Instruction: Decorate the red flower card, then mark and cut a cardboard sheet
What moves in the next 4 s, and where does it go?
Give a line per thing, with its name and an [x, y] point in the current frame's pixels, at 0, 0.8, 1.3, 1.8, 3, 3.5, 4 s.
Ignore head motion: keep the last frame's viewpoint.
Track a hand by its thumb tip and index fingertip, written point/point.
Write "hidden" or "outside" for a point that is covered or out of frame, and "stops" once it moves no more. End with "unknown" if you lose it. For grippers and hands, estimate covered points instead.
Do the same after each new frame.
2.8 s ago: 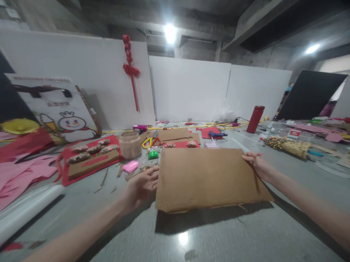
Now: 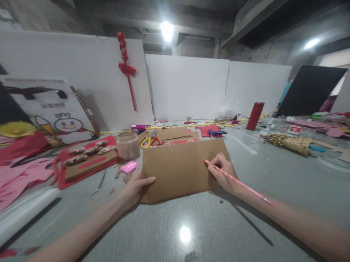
brown cardboard sheet: [185, 170] [185, 169] [195, 176] [217, 195] hidden [199, 142] [201, 139]
pink pencil: [237, 181] [238, 165] [239, 158] [253, 168] hidden [241, 144] [244, 141]
left hand: [157, 177]/[155, 160] [157, 177]/[156, 160] [161, 184]/[164, 172] [164, 192]/[161, 199] [183, 185]/[183, 167] [183, 188]/[184, 168] [190, 184]/[190, 165]

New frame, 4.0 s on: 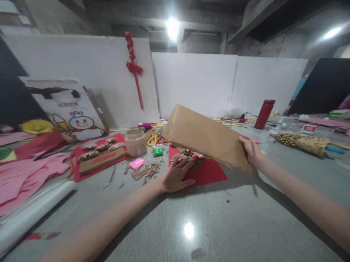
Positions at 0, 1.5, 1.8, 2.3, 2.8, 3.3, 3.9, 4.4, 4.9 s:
brown cardboard sheet: [207, 137] [206, 143] [206, 143] [208, 142] [219, 168] [217, 185] stops
pink pencil: [252, 140] [250, 142] [249, 142] [252, 140] [261, 147] [255, 169] [247, 175] [276, 172] [222, 168]
right hand: [238, 138]/[239, 135] [237, 140]/[240, 137] [237, 140]/[240, 136] [239, 138]/[242, 135] [245, 145]/[245, 141] [244, 157]/[245, 152] [244, 158]/[245, 158] [234, 147]/[229, 148] [198, 168]/[204, 177]

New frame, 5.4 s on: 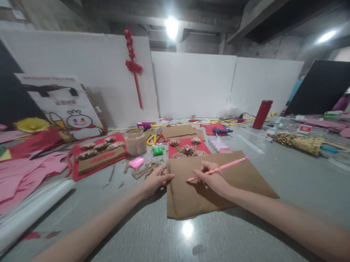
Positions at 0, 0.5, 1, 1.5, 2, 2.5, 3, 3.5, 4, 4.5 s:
brown cardboard sheet: [215, 183] [215, 183] [215, 183] [215, 183] [215, 183] [215, 183] [202, 176] stops
pink pencil: [218, 169] [217, 170] [218, 169] [218, 169] [219, 168] [223, 167] [260, 158] [258, 166] [256, 166] [259, 165]
left hand: [177, 176]/[178, 167] [176, 176]/[178, 166] [176, 177]/[178, 167] [176, 176]/[178, 166] [176, 176]/[178, 164] [175, 176]/[176, 165] [168, 171]/[169, 162] stops
right hand: [194, 172]/[203, 178] [195, 173]/[202, 178] [197, 173]/[204, 178] [197, 172]/[205, 177] [197, 171]/[206, 176] [200, 167]/[208, 173] [235, 150]/[236, 159] [228, 162]/[235, 172] [227, 162]/[234, 172] [230, 161]/[235, 171]

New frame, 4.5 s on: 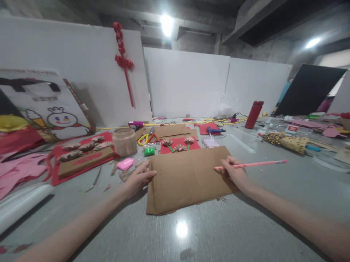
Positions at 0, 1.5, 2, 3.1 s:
brown cardboard sheet: [192, 177] [186, 164] [188, 165] [192, 177]
pink pencil: [249, 165] [260, 168] [268, 185] [257, 176]
left hand: [159, 172]/[161, 161] [146, 159]/[146, 146] [154, 166]/[148, 145] [151, 166]/[153, 153]
right hand: [221, 162]/[227, 171] [233, 151]/[227, 147] [238, 152]/[233, 149] [238, 149]/[230, 147]

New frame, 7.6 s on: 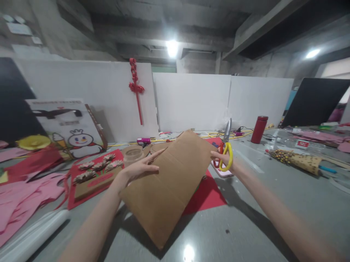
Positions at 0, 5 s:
brown cardboard sheet: [170, 182] [160, 151]
yellow-handled scissors: [225, 149] [208, 167]
left hand: [159, 169]/[164, 150] [177, 160]/[178, 160]
right hand: [211, 152]/[218, 152] [199, 165]/[202, 175]

